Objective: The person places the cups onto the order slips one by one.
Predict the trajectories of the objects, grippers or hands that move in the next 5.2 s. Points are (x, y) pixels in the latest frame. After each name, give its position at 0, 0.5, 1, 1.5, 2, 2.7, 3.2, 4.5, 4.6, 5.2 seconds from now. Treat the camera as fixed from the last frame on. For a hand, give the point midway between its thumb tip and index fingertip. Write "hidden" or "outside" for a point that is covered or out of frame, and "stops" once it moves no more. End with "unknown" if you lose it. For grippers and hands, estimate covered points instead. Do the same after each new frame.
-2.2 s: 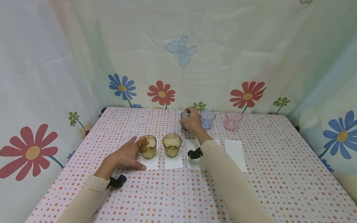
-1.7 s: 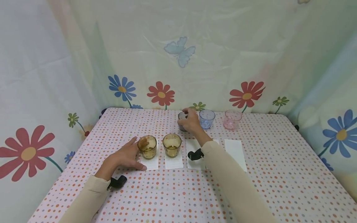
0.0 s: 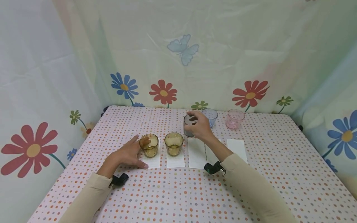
gray glass cup: (191, 126) (191, 128) (194, 134) (195, 139) (197, 143) stops
right hand: (194, 120) (195, 124) (197, 129) (198, 135) (199, 139) (200, 141) (200, 141) (206, 127) (208, 126) (217, 118)

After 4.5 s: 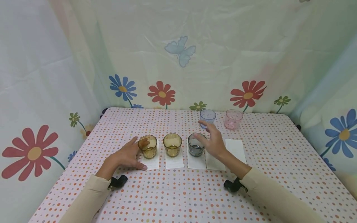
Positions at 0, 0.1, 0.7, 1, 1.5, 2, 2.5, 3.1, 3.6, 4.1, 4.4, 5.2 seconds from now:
right hand: (205, 127) (206, 126) (215, 118) (216, 117) (214, 113) (214, 110) (214, 109) (214, 109) (212, 111) stops

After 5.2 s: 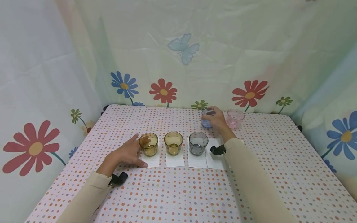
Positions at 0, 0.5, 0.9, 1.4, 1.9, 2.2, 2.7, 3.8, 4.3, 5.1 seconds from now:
blue glass cup: (209, 118) (209, 119) (209, 120) (208, 121) (210, 122) (211, 124) (211, 127) (214, 135) (215, 139) (217, 144)
right hand: (213, 113) (212, 113) (212, 115) (212, 116) (214, 117) (214, 120) (215, 123) (217, 131) (218, 136) (220, 141)

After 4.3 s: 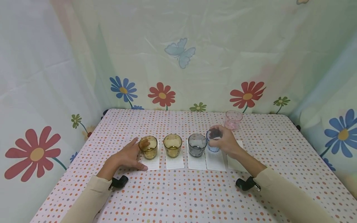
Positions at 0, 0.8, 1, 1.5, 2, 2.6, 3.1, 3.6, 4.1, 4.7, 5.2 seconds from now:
right hand: (217, 137) (219, 142) (219, 143) (218, 142) (218, 139) (227, 128) (234, 122) (240, 117) (243, 113) (241, 111) (242, 109)

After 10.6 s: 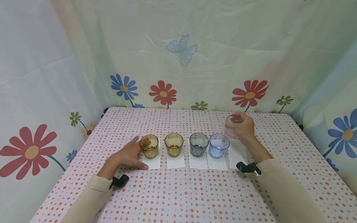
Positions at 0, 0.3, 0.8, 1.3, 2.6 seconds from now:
pink glass cup: (233, 126) (234, 129) (236, 136) (238, 142) (240, 146)
right hand: (237, 119) (237, 123) (239, 129) (241, 135) (243, 137)

